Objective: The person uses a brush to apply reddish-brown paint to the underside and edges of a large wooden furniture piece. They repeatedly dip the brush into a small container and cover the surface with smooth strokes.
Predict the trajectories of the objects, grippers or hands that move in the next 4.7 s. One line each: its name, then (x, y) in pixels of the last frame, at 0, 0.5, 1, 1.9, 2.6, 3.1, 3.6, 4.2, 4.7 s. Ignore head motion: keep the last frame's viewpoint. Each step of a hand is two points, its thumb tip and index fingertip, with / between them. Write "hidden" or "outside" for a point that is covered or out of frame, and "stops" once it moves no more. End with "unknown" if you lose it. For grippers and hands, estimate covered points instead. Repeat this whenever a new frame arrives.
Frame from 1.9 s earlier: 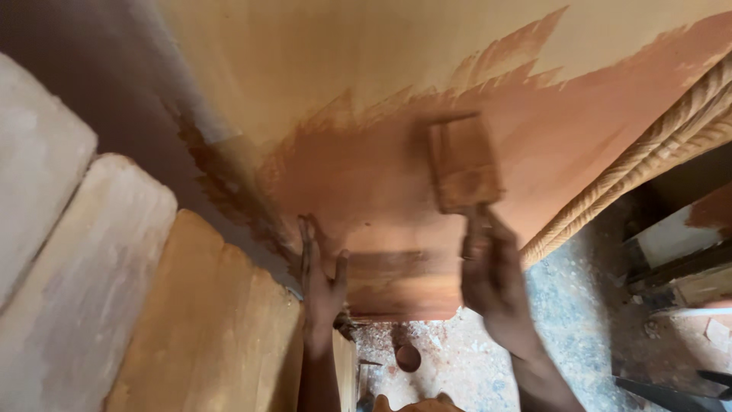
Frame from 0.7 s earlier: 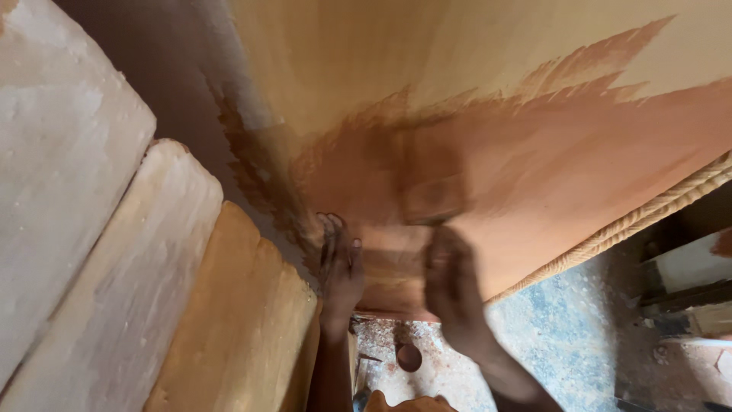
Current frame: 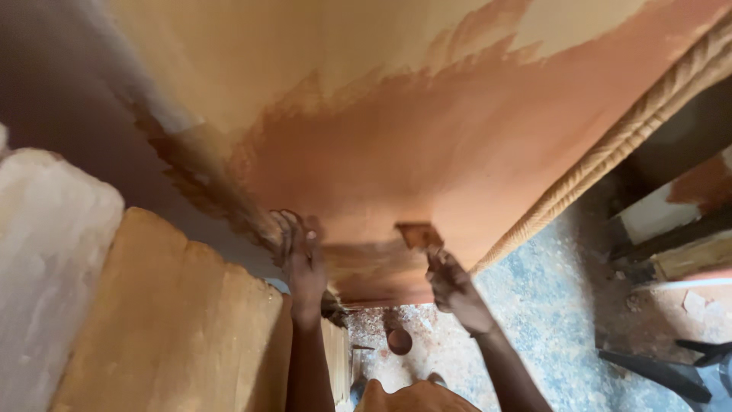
wide paint brush coated in reddish-brown paint: (424, 240) (469, 212) (453, 248) (432, 297) (380, 328) (350, 339) (370, 367) (372, 380) (345, 348)
left hand: (311, 232)/(286, 210) (399, 235)/(374, 205) (396, 252)/(372, 228) (391, 361)/(355, 345) (380, 383)/(353, 376) (364, 393)/(339, 399) outside outside outside
right hand: (433, 280)/(428, 255) (463, 257)/(476, 228) (513, 384)/(510, 360) (453, 320)/(451, 307) (401, 340)/(396, 332) (363, 338)/(359, 335) (379, 359)/(371, 364) (394, 366)/(382, 367) (359, 354)/(352, 350)

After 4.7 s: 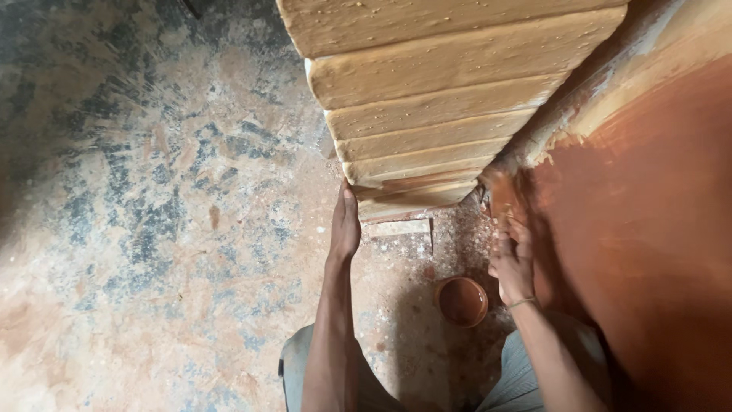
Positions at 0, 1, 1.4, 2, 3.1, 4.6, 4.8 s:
wide paint brush coated in reddish-brown paint: (504, 206) (498, 209) (389, 228) (463, 203) (390, 229) (465, 200) (411, 217)
left hand: (349, 190)/(344, 175) (357, 192)/(348, 177) (358, 193)/(348, 176) (358, 195)/(355, 176) stops
right hand: (502, 234)/(504, 221) (487, 229)/(498, 216) (404, 254)/(402, 242) (461, 230)/(459, 225) (407, 258)/(405, 249) (461, 229)/(464, 216) (419, 249)/(414, 240)

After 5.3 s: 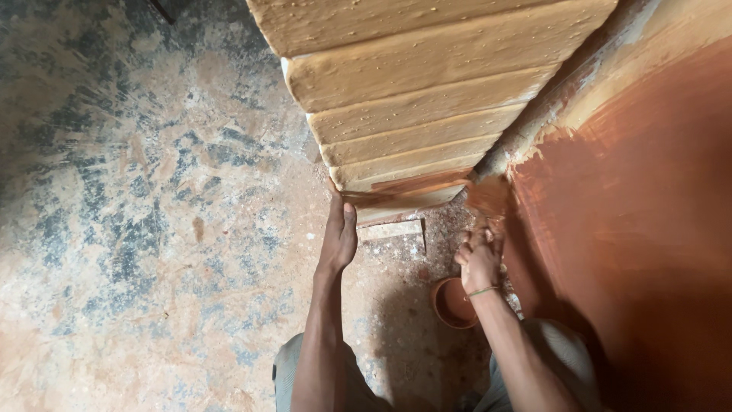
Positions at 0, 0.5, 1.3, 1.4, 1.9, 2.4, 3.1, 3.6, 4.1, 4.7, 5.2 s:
wide paint brush coated in reddish-brown paint: (487, 203) (390, 228) (406, 219) (452, 201) (392, 218) (452, 204) (410, 213) (358, 231) (437, 227) (482, 286) (506, 285)
left hand: (350, 203)/(332, 179) (348, 201)/(338, 179) (339, 198)/(337, 182) (339, 197)/(337, 181) (332, 197)/(337, 179) (335, 200)/(339, 182) (339, 203)/(341, 182) (335, 202)/(346, 184) (366, 205)/(341, 180) (469, 303)/(460, 255) (465, 292)/(455, 244)
right hand: (481, 231)/(486, 218) (406, 258)/(404, 244) (414, 252)/(414, 234) (449, 239)/(455, 224) (401, 255)/(402, 238) (440, 238)/(446, 222) (408, 249)/(415, 232) (370, 260)/(367, 244) (454, 257)/(457, 240) (503, 289)/(501, 291) (533, 296)/(530, 300)

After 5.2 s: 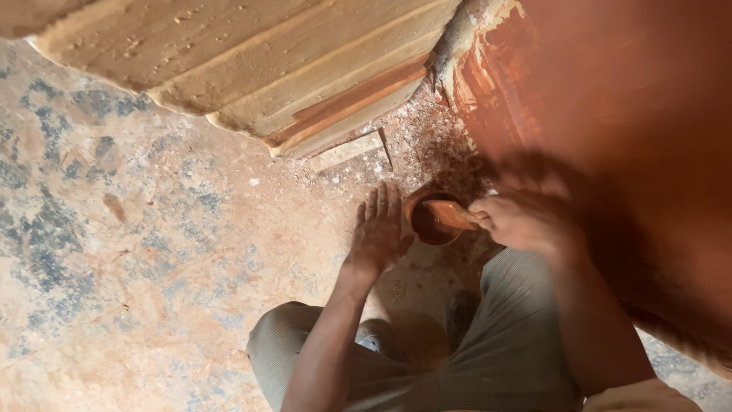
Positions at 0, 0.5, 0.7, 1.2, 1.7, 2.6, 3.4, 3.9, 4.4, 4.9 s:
wide paint brush coated in reddish-brown paint: (460, 216) (467, 208) (463, 209) (457, 212) (353, 179) (325, 200) (336, 193) (408, 138) (401, 146) (322, 200)
left hand: (415, 236)/(394, 183) (409, 233)/(387, 184) (403, 232)/(381, 185) (399, 232)/(371, 183) (252, 179)/(237, 160) (259, 172)/(253, 155) (268, 169)/(265, 158) (264, 170)/(260, 160) (263, 169)/(260, 158) (261, 172)/(262, 164)
right hand: (491, 223)/(489, 227) (508, 222)/(488, 205) (509, 222)/(490, 211) (499, 217)/(482, 207) (397, 204)/(378, 181) (353, 226)/(340, 203) (377, 225)/(360, 195) (418, 180)/(417, 155) (410, 182)/(411, 158) (343, 222)/(334, 199)

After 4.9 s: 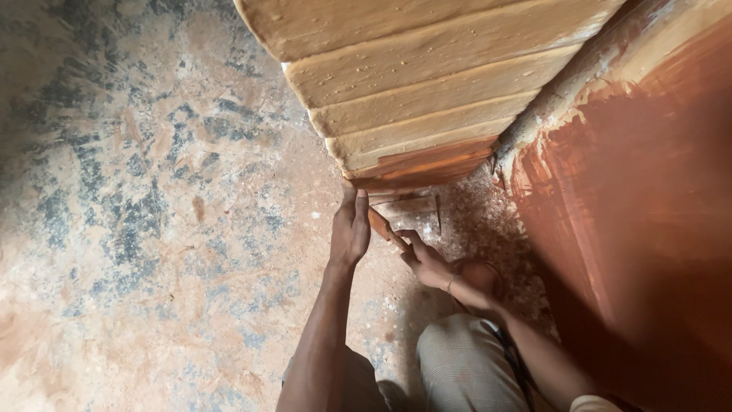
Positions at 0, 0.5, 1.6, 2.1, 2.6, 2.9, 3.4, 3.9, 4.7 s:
wide paint brush coated in reddish-brown paint: (384, 228) (481, 199) (431, 240) (421, 197) (419, 194) (475, 194) (349, 224) (449, 211) (464, 211)
left hand: (360, 190)/(352, 185) (363, 191)/(352, 182) (353, 185)/(351, 173) (331, 185)/(337, 173) (303, 184)/(308, 167) (331, 185)/(341, 171) (298, 188)/(309, 164) (336, 193)/(344, 179) (336, 186)/(340, 173)
right hand: (397, 252)/(395, 230) (468, 228)/(478, 211) (432, 255)/(430, 237) (428, 231)/(428, 219) (435, 233)/(432, 215) (485, 240)/(483, 217) (365, 248)/(371, 222) (443, 247)/(455, 227) (436, 243)/(451, 225)

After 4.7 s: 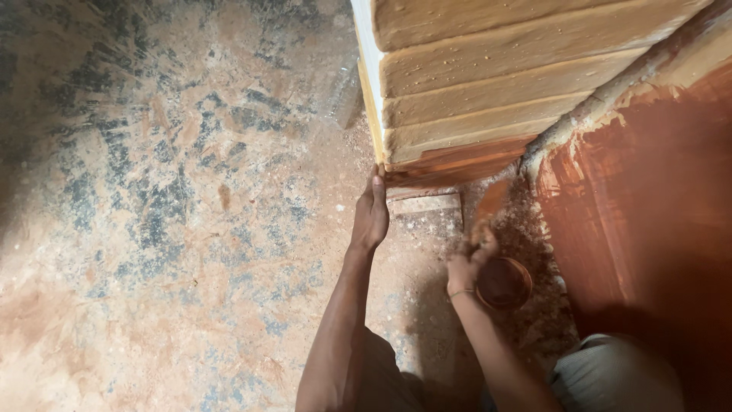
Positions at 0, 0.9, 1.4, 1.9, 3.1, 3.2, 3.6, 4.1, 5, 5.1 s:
wide paint brush coated in reddish-brown paint: (489, 206) (409, 208) (448, 208) (397, 212) (393, 211) (357, 203) (458, 208) (401, 214) (411, 222) (408, 216)
left hand: (378, 175)/(376, 166) (377, 174)/(376, 177) (378, 175)/(380, 182) (378, 177)/(380, 184) (378, 177)/(381, 184) (378, 178)/(380, 183) (376, 175)/(375, 184) stops
right hand: (461, 236)/(477, 220) (411, 236)/(415, 223) (430, 236)/(442, 221) (403, 246)/(407, 231) (399, 242)/(405, 226) (379, 254)/(384, 235) (434, 237)/(442, 231) (400, 242)/(405, 235) (410, 241)/(412, 240) (409, 238)/(411, 237)

